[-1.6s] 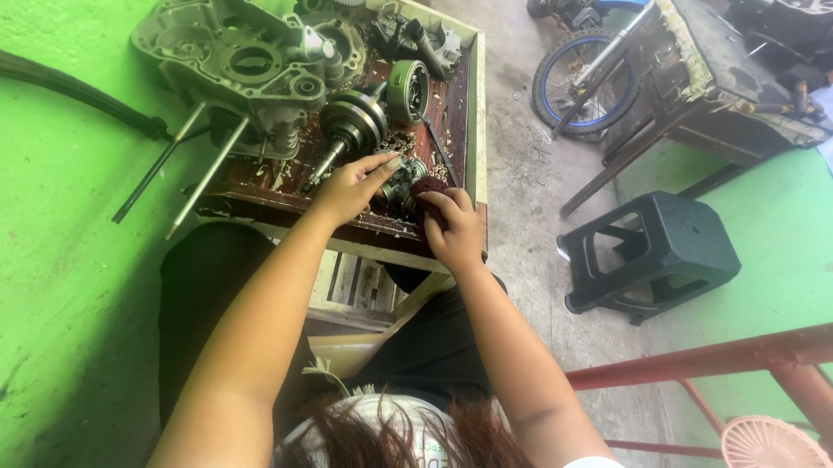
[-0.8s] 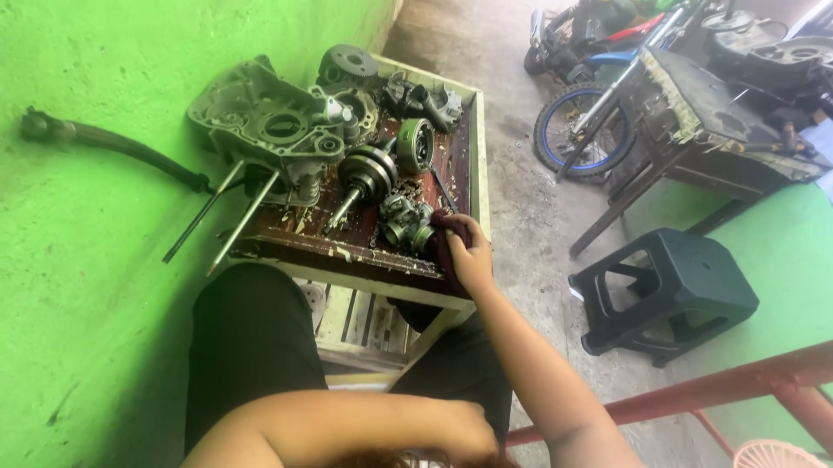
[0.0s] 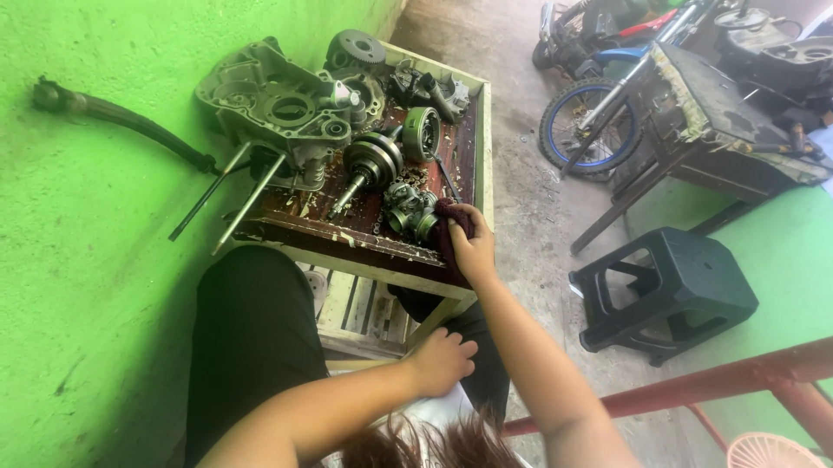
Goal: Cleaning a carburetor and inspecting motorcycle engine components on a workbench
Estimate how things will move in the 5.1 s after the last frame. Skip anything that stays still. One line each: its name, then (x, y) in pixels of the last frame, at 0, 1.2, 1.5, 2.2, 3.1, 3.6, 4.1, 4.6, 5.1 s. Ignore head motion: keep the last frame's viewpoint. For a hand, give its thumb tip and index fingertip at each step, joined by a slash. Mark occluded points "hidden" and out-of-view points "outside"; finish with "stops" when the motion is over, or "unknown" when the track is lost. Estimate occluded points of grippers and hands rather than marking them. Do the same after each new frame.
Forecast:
maroon cleaning rag: (449, 226) (445, 231) (451, 229) (457, 227) (451, 212) (420, 196) (435, 219) stops
left hand: (454, 374)/(459, 372) (306, 377)/(329, 375) unknown
right hand: (455, 226)/(454, 209) (442, 234)/(445, 216) (447, 237)/(450, 219) (465, 224)/(471, 209) (456, 210)/(461, 190) (408, 215)/(419, 211) (439, 213)/(443, 207) (443, 211)/(447, 206) (445, 210)/(447, 205)

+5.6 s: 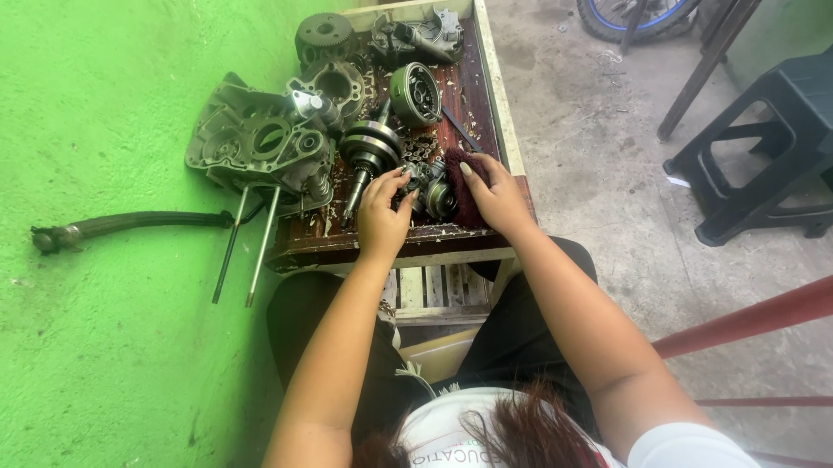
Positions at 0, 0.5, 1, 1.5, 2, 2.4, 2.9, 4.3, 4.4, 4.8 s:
metal carburetor: (428, 190) (428, 190) (427, 189) (422, 197) (444, 192) (445, 195) (446, 193) (446, 193) (446, 194) (438, 187)
maroon cleaning rag: (462, 182) (464, 184) (467, 174) (464, 184) (482, 159) (476, 161) (479, 163) (501, 169) (499, 166) (486, 172)
left hand: (417, 194)/(408, 177) (395, 173)/(402, 165) (399, 182)/(402, 153) (391, 175)/(391, 158) (408, 186)/(421, 178) (415, 194)/(426, 181) (439, 198)/(423, 171) (453, 218)/(424, 168) stops
right hand: (462, 169)/(467, 158) (463, 170)/(468, 159) (436, 201)/(465, 148) (443, 215)/(450, 163) (489, 159)/(501, 136) (454, 172)/(478, 140) (470, 171)/(476, 150) (519, 157)/(529, 135) (514, 160)/(521, 136) (476, 211)/(463, 188)

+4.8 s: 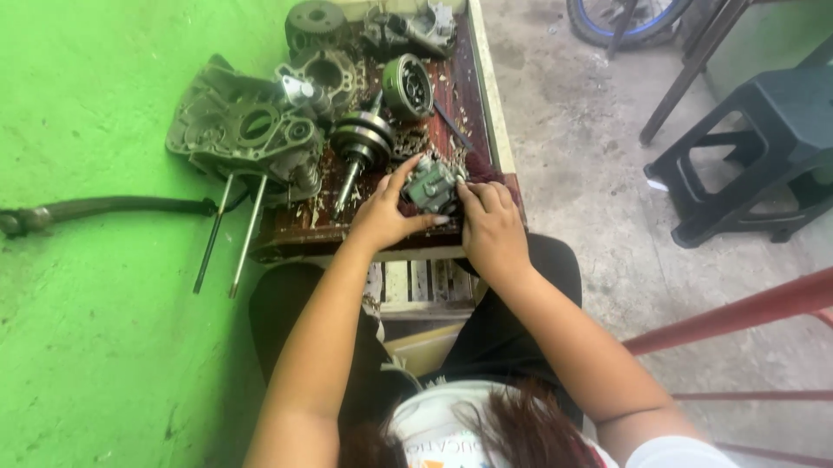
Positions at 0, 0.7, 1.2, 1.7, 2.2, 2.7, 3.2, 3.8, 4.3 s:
metal carburetor: (431, 186) (432, 187) (441, 182) (454, 183) (447, 181) (437, 184) (425, 175) stops
maroon cleaning rag: (480, 173) (463, 207) (488, 200) (473, 227) (474, 240) (468, 246) (467, 218) (451, 186) (445, 202)
left hand: (446, 223)/(419, 160) (444, 228)/(421, 159) (430, 223)/(423, 161) (439, 227)/(425, 166) (443, 217)/(423, 167) (440, 213)/(419, 179) (432, 209)/(409, 183) stops
right hand: (469, 212)/(457, 188) (450, 210)/(451, 196) (424, 219)/(421, 203) (470, 217)/(467, 199) (473, 208)/(473, 197) (466, 203)/(461, 190) (447, 157)/(449, 150) (444, 129)/(446, 117) (448, 174)/(445, 154)

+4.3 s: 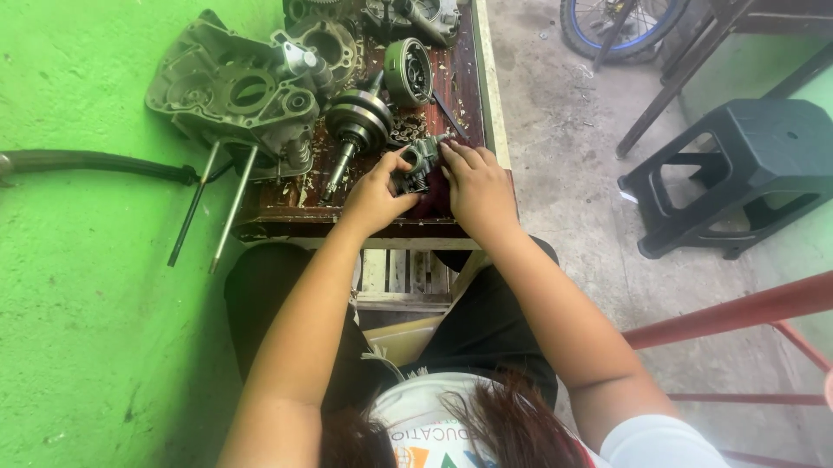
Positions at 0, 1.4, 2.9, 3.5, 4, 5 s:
maroon cleaning rag: (436, 195) (451, 218) (424, 212) (428, 201) (429, 215) (434, 205)
left hand: (415, 200)/(406, 174) (421, 201)/(401, 152) (401, 196)/(391, 148) (406, 192)/(391, 148) (407, 193)/(391, 148) (393, 185)/(392, 143)
right hand: (443, 167)/(441, 148) (448, 204)/(452, 168) (428, 158)/(425, 143) (445, 155)/(446, 145) (443, 203)/(435, 196) (456, 182)/(453, 164)

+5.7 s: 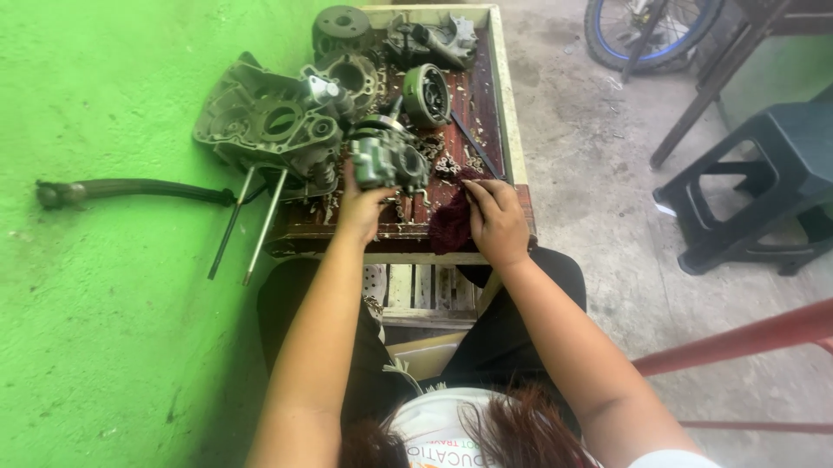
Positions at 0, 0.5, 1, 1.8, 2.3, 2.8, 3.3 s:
metal carburetor: (387, 162) (363, 132) (245, 67) (265, 93) (290, 87) stops
maroon cleaning rag: (453, 218) (454, 224) (457, 222) (440, 220) (442, 218) (439, 223) (435, 223)
left hand: (395, 188)/(364, 152) (381, 162)/(335, 103) (240, 94)/(209, 49) (223, 124)/(220, 60) (256, 124)/(240, 32) (316, 72)/(321, 26) (405, 111)/(415, 98)
right hand: (472, 197)/(467, 180) (473, 199)/(468, 185) (474, 200)/(469, 187) (447, 203)/(447, 185) (452, 204)/(450, 185) (451, 209)/(448, 188) (448, 207)/(443, 190)

